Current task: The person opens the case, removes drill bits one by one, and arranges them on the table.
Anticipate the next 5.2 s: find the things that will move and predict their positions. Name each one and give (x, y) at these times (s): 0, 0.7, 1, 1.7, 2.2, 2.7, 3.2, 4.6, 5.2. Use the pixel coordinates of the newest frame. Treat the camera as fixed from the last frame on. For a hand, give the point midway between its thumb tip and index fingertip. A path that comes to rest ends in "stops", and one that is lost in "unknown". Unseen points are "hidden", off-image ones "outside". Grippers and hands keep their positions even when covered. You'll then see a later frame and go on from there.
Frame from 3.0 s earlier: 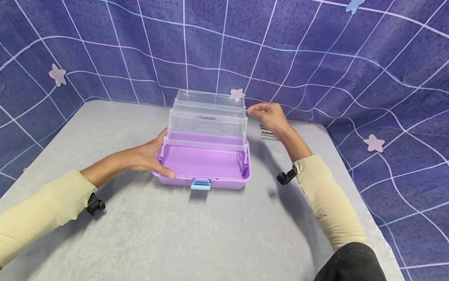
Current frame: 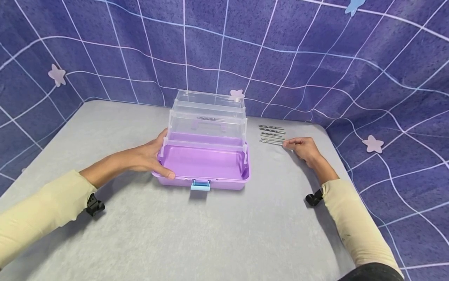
right hand: (279, 144) (279, 144) (278, 139) (269, 127) (255, 117) (241, 111) (231, 109) (219, 113) (220, 115)

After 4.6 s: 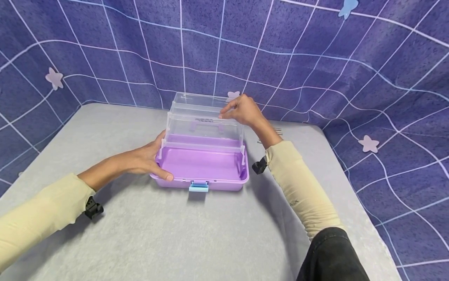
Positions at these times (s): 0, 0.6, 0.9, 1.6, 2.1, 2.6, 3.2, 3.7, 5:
dark twist drill bit with silver shank: (207, 119) (209, 115) (213, 111) (220, 108) (225, 108) (236, 110) (252, 116) (263, 128) (269, 147)
right hand: (216, 115) (217, 116) (221, 112) (228, 111) (233, 111) (246, 114) (260, 120) (270, 131) (276, 149)

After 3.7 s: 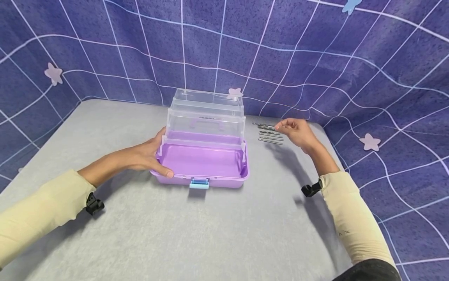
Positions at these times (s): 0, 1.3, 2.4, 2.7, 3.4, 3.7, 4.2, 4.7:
dark twist drill bit with silver shank: (264, 126) (270, 145) stops
right hand: (271, 128) (276, 146) (264, 128) (257, 121) (245, 112) (237, 108) (226, 112) (220, 113)

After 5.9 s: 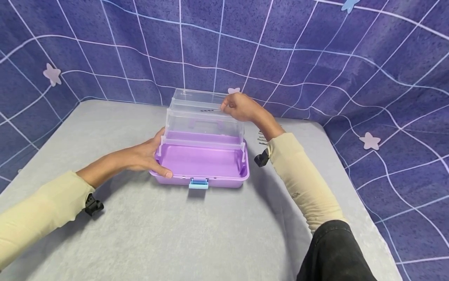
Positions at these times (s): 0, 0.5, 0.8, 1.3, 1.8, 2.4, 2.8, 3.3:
short dark twist drill bit: (210, 111) (221, 103) (226, 100) (238, 103) (252, 107) (267, 128) (270, 142) (269, 147)
right hand: (218, 110) (227, 105) (231, 104) (244, 107) (258, 112) (272, 130) (276, 144) (275, 149)

